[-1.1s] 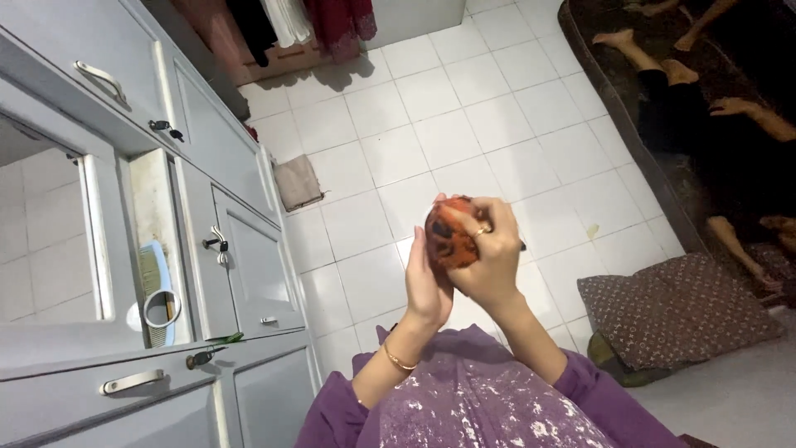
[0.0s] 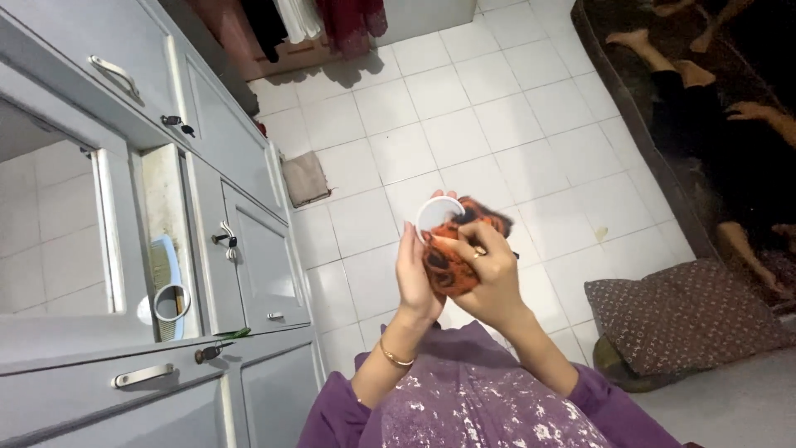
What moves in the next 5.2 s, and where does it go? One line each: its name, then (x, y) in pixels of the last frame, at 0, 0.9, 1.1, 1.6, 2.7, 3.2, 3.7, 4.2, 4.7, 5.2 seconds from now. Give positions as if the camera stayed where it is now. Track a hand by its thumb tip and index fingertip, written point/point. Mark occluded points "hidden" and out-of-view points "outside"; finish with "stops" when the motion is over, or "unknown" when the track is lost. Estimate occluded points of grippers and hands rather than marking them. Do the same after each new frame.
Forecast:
small round white-rimmed mirror: (440, 220) (431, 218) (442, 224) (448, 227) (425, 229) (361, 267) (302, 317) (285, 299) (242, 259) (184, 293)
orange and black patterned cloth: (459, 249) (457, 249) (463, 235) (461, 232) (439, 257) (393, 288) (331, 328) (314, 302) (250, 266) (218, 271)
left hand: (407, 222)/(443, 193) (397, 219)/(432, 188) (406, 222)/(440, 196) (419, 228)/(451, 208) (395, 241)/(426, 205) (334, 287)/(347, 244) (279, 344)/(293, 295) (261, 327)/(267, 281) (220, 287)/(236, 250) (156, 322)/(171, 291)
right hand: (440, 273)/(439, 240) (441, 278)/(443, 243) (451, 241)/(465, 206) (446, 238)/(458, 203) (437, 276)/(426, 239) (397, 301)/(372, 279) (340, 349)/(309, 329) (323, 321)/(294, 304) (259, 282)/(222, 263) (213, 263)/(195, 246)

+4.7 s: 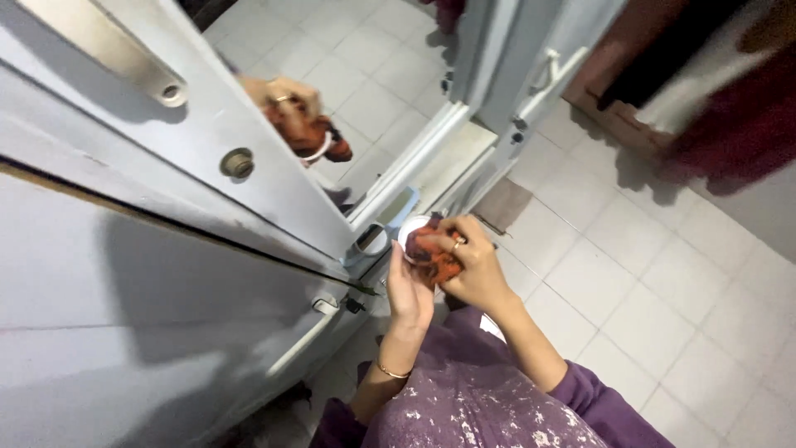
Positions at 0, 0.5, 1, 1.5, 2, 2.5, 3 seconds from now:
small round white-rimmed mirror: (419, 236) (359, 227) (331, 238) (321, 233) (310, 223) (295, 211) (275, 193)
orange and black patterned cloth: (437, 253) (394, 231) (360, 238) (353, 237) (340, 179) (286, 122) (284, 73)
left hand: (392, 245)/(419, 227) (332, 234)/(351, 219) (327, 250)/(331, 237) (324, 247)/(311, 244) (274, 214)/(261, 201) (272, 198)/(234, 179) (271, 201)/(230, 185)
right hand: (432, 267)/(423, 237) (395, 223)/(392, 203) (363, 219)/(357, 215) (361, 218)/(359, 216) (358, 181)/(362, 158) (274, 183)/(251, 139) (231, 153)/(229, 91)

